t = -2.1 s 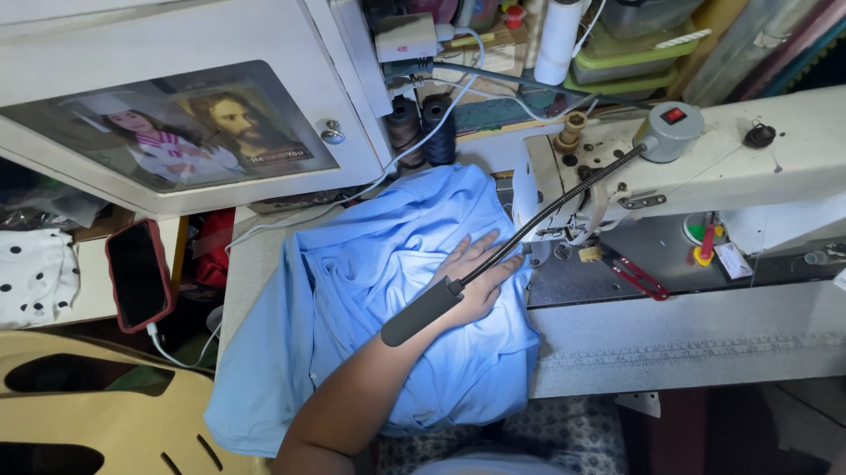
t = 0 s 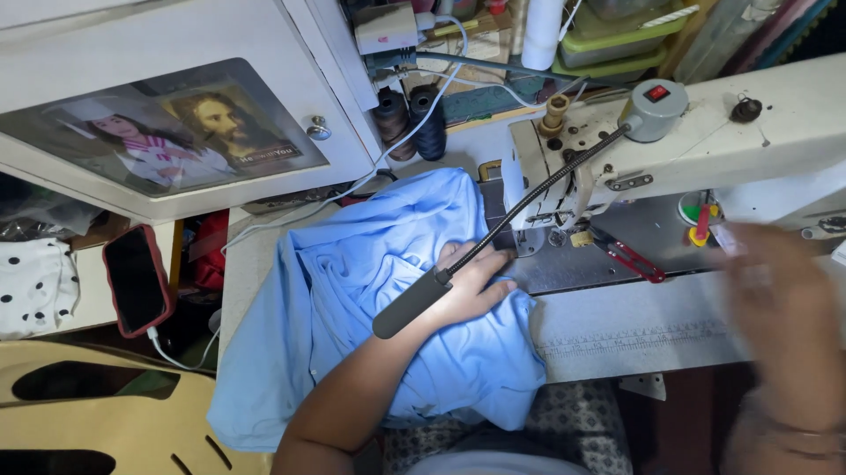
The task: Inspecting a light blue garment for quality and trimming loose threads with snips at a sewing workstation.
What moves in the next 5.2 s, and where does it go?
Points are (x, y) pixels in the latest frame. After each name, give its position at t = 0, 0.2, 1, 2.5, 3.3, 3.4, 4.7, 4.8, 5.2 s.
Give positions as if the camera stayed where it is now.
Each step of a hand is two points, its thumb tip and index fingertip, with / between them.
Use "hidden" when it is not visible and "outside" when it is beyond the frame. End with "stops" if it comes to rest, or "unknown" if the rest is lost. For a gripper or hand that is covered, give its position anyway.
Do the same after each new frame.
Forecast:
light blue garment: (383, 313) (381, 310) (380, 309) (378, 301) (377, 303) (376, 303) (378, 309) (378, 309) (366, 318)
red thread snips with black blades: (629, 257) (621, 247) (627, 267) (533, 284) (532, 284) (532, 283) (545, 283) (541, 302) (488, 375)
left hand: (513, 281)/(511, 262) (510, 289)/(514, 265) (501, 296)/(527, 241) (501, 306)/(528, 240) (497, 308)/(526, 244) (497, 308)/(526, 244) (493, 308)/(509, 247) (491, 300)/(497, 253) (459, 254)/(457, 255)
right hand: (768, 250)/(751, 219) (626, 260)/(639, 232) unknown

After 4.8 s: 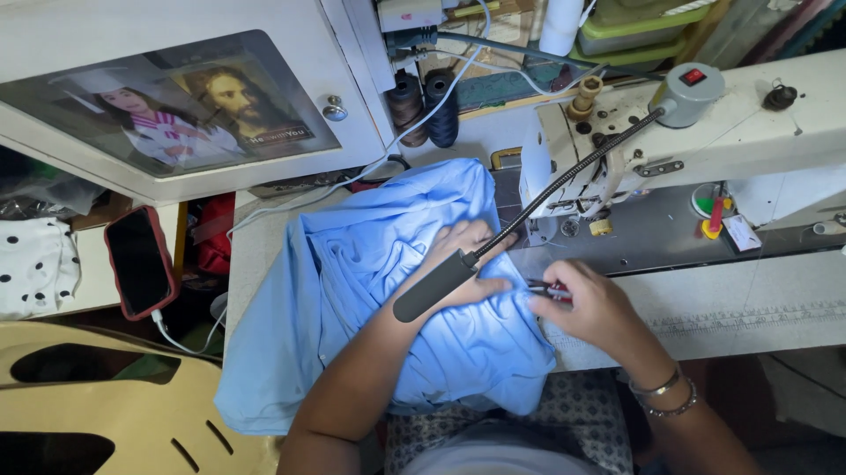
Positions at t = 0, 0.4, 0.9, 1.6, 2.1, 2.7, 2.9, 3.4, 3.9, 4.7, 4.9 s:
light blue garment: (390, 297) (378, 306) stops
red thread snips with black blades: (554, 292) (501, 363) (474, 385) (493, 347) (516, 251) (526, 243) (527, 244) (529, 245) (526, 261) (525, 259) (507, 306)
left hand: (503, 289)/(510, 243) (472, 243)/(469, 244) (474, 262)/(483, 244) (483, 256)/(489, 230) (493, 267)/(492, 246) (492, 283)/(498, 261) (492, 279)/(502, 265) (488, 279)/(506, 260) (491, 268)/(510, 237) (495, 268)/(508, 229) (490, 251)/(502, 222)
right hand: (534, 304)/(547, 287) (515, 355)/(501, 350) (485, 374)/(480, 371) (500, 343)/(479, 331) (503, 258)/(500, 254) (519, 241)/(521, 245) (521, 243)/(522, 247) (521, 248)/(521, 239) (517, 264)/(517, 249) (511, 264)/(508, 255) (481, 314)/(480, 281)

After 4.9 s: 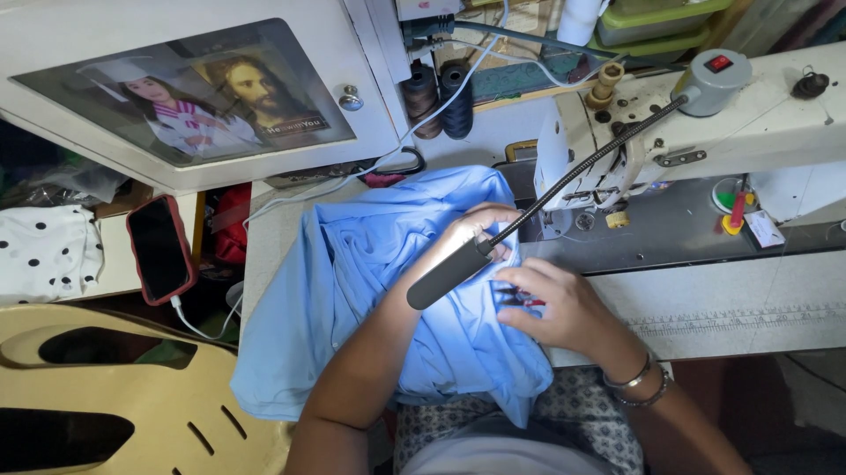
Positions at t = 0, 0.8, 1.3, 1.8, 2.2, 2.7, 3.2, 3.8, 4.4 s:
light blue garment: (391, 297) (398, 296) (397, 296) (396, 295) (406, 307) (411, 297) (404, 302) (399, 291) (404, 304)
red thread snips with black blades: (524, 300) (558, 256) (552, 244) (552, 254) (692, 293) outside (616, 333) (534, 342) (587, 302)
left hand: (506, 244)/(520, 215) (509, 235)/(519, 217) (512, 236)/(522, 218) (518, 258)/(535, 245) (514, 253)/(528, 237) (515, 245)/(527, 231) (507, 244)/(520, 225) (503, 245)/(508, 242) (511, 243)/(518, 233)
right hand: (497, 307)/(496, 274) (550, 260)/(553, 240) (557, 250)/(554, 238) (543, 254)/(538, 240) (671, 287)/(672, 276) outside (628, 343)/(598, 302) (558, 349)/(522, 311) (560, 305)/(545, 297)

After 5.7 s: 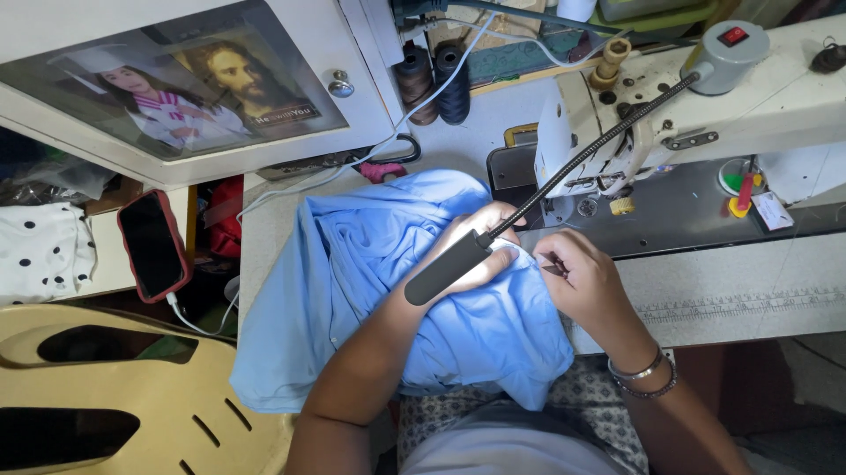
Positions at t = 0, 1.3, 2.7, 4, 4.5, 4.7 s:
red thread snips with black blades: (556, 268) (562, 272) (548, 265) (506, 300) (543, 288) (546, 261)
left hand: (511, 250)/(522, 227) (519, 253)/(522, 236) (515, 261)/(528, 242) (492, 225)/(501, 208) (506, 242)/(503, 194) (508, 254)/(503, 191)
right hand: (547, 253)/(535, 257) (554, 275)/(560, 254) (548, 274)/(550, 259) (526, 295)/(503, 279) (524, 284)/(518, 270) (528, 268)/(528, 260)

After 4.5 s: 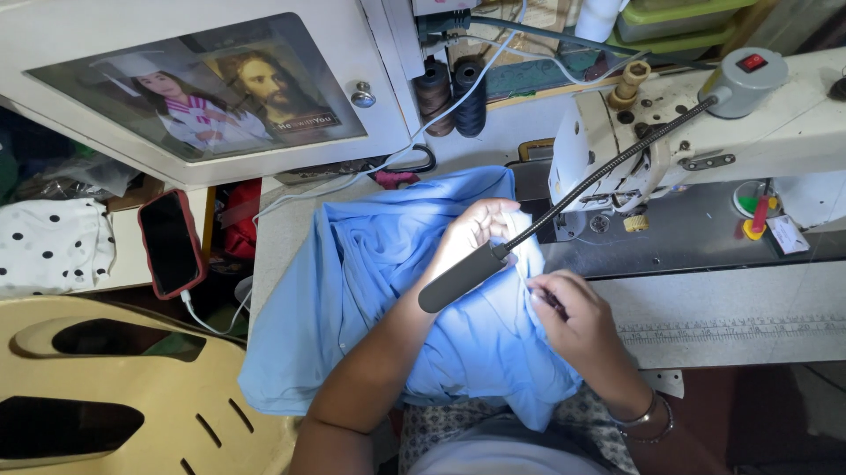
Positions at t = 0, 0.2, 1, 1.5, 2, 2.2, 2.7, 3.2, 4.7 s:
red thread snips with black blades: (554, 303) (557, 276) (561, 264) (559, 263) (550, 262) (547, 263) (566, 269) (546, 268) (563, 297)
left hand: (518, 256)/(516, 208) (520, 268)/(517, 205) (515, 267)/(521, 201) (516, 270)/(521, 202) (516, 272)/(521, 203) (516, 271)/(521, 203) (516, 269)/(519, 201) (515, 271)/(519, 201) (516, 273)/(507, 183)
right hand: (535, 299)/(529, 284) (539, 282)/(539, 274) (541, 265)/(541, 268) (548, 267)/(556, 244) (546, 272)/(550, 247) (544, 271)/(547, 247) (556, 277)/(558, 251) (539, 273)/(537, 256) (540, 287)/(535, 275)

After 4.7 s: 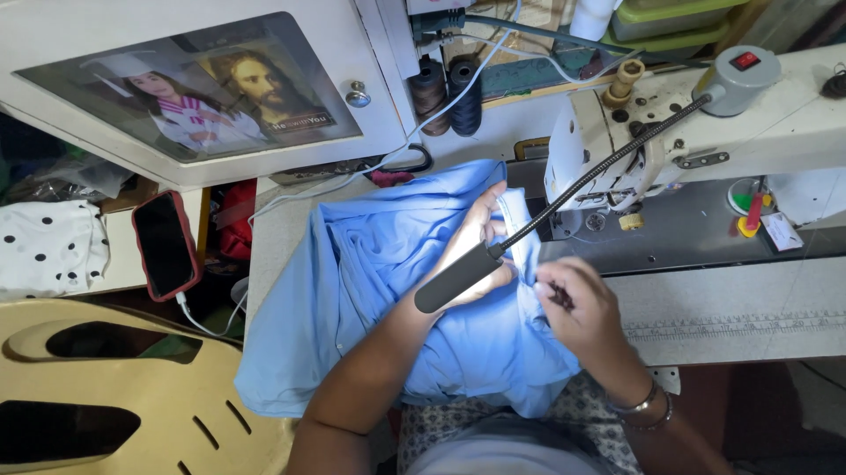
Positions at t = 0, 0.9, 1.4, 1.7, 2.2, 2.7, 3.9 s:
red thread snips with black blades: (559, 296) (524, 343) (551, 274) (548, 269) (549, 272) (557, 277) (562, 249)
left hand: (512, 272)/(502, 182) (506, 255)/(514, 203) (518, 252)/(514, 202) (524, 254)/(519, 199) (528, 257)/(524, 199) stops
right hand: (536, 286)/(532, 274) (521, 340)/(508, 324) (541, 279)/(547, 257) (538, 273)/(543, 252) (537, 270)/(541, 256) (530, 280)/(546, 263) (543, 242)/(543, 252)

